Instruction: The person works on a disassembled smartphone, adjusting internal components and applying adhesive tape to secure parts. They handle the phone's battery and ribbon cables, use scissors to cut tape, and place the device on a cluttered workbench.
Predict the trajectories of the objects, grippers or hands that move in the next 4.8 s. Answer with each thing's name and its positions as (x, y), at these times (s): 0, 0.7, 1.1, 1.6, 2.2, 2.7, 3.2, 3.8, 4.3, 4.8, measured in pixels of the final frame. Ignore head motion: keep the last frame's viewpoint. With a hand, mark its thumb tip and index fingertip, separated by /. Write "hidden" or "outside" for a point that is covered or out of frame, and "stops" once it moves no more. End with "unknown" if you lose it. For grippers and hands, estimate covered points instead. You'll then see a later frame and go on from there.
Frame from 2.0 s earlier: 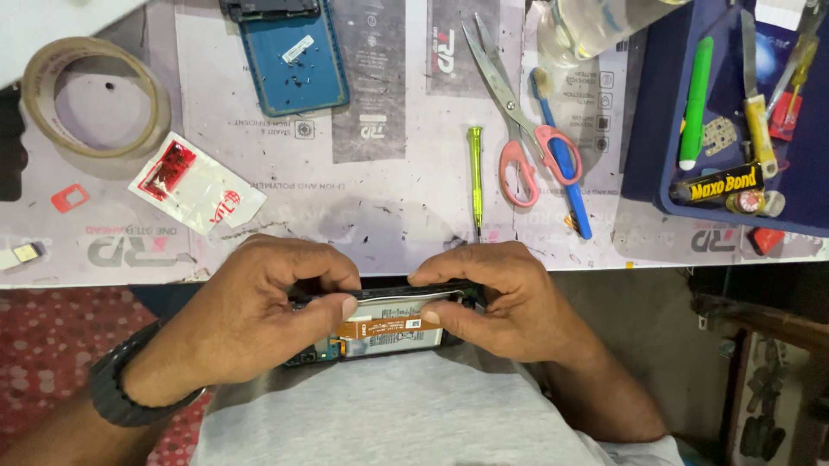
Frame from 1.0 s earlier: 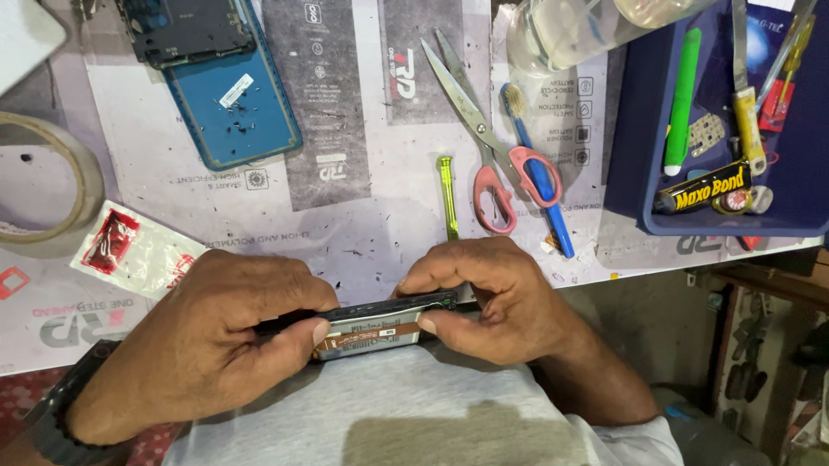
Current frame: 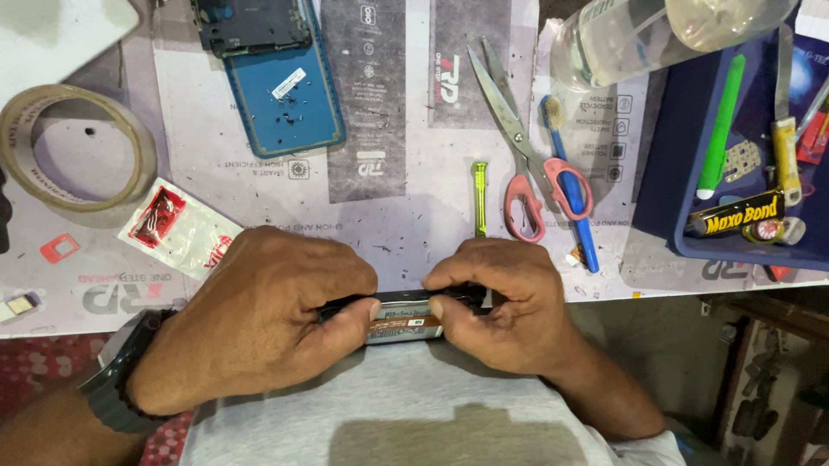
opened smartphone with exposed battery: (395, 317) (388, 317) (389, 317) (387, 316) (391, 314) (393, 310) (395, 310) (394, 311) (386, 305) (377, 304)
left hand: (369, 313)/(365, 305) (362, 307)/(358, 298) (366, 305)/(359, 297) (366, 303)/(356, 299) (386, 298)/(358, 294) (379, 293)/(368, 287) (381, 295)/(370, 292) (381, 286)/(367, 287) (331, 305)/(359, 281) (320, 305)/(352, 282)
right hand: (438, 306)/(436, 287) (429, 299)/(425, 283) (430, 301)/(428, 285) (422, 298)/(426, 286) (424, 301)/(427, 286) (469, 310)/(436, 276) (462, 297)/(436, 277) (456, 303)/(439, 273) (461, 302)/(441, 270) (463, 296)/(445, 266)

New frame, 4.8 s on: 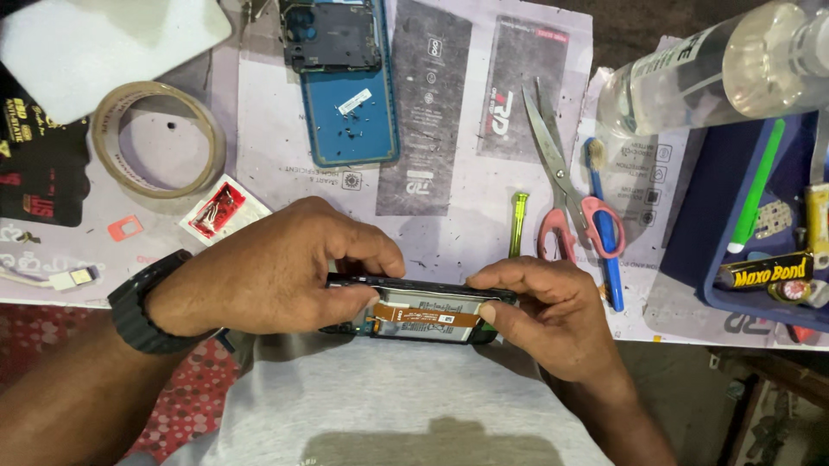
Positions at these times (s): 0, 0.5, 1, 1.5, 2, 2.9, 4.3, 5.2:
opened smartphone with exposed battery: (413, 311) (417, 311) (425, 301) (426, 297) (434, 309) (426, 299) (421, 277) (417, 263)
left hand: (366, 304)/(397, 286) (369, 309)/(400, 289) (368, 304)/(405, 259) (368, 298)/(405, 259) (371, 285)/(401, 260) (384, 281)/(405, 258) (400, 258)/(405, 228) (391, 242)/(399, 154)
right hand: (492, 314)/(478, 283) (498, 310)/(483, 282) (515, 300)/(505, 274) (513, 303)/(507, 274) (516, 332)/(515, 297) (504, 308)/(502, 281) (468, 272)/(466, 249) (464, 248)/(455, 239)

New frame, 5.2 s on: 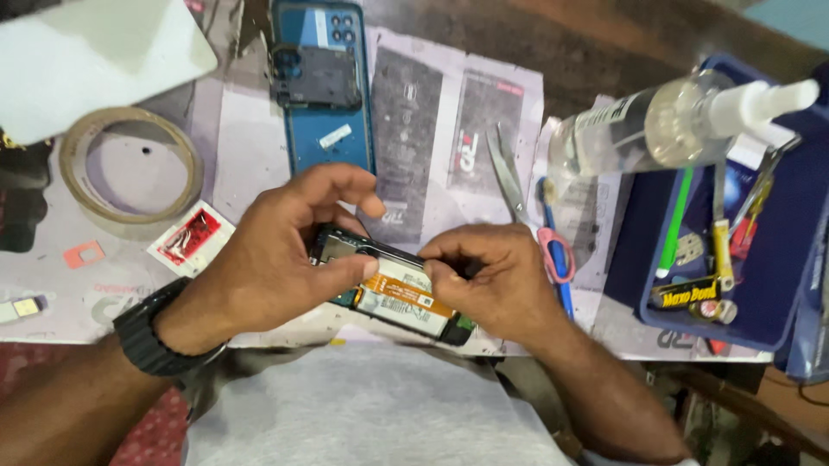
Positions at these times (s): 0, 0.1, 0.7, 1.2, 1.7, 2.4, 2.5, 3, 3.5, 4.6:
opened smartphone with exposed battery: (390, 283) (391, 276) (354, 217) (355, 209) (361, 213) (365, 215) (365, 216) (365, 215) (368, 215) (356, 202)
left hand: (366, 264)/(371, 185) (354, 242)/(348, 153) (375, 199)/(336, 139) (382, 190)/(341, 118) (397, 201)/(349, 112) (397, 204)/(349, 118) (397, 205)/(350, 118) (395, 209)/(347, 115) (398, 209)/(352, 115) (380, 192)/(330, 87)
right hand: (432, 269)/(423, 261) (443, 255)/(431, 249) (410, 250)/(410, 231) (417, 233)/(411, 221) (420, 228)/(414, 216) (424, 199)/(417, 194) (423, 199)/(418, 196) (422, 195)/(416, 196) (427, 198)/(422, 199) (396, 258)/(399, 211)

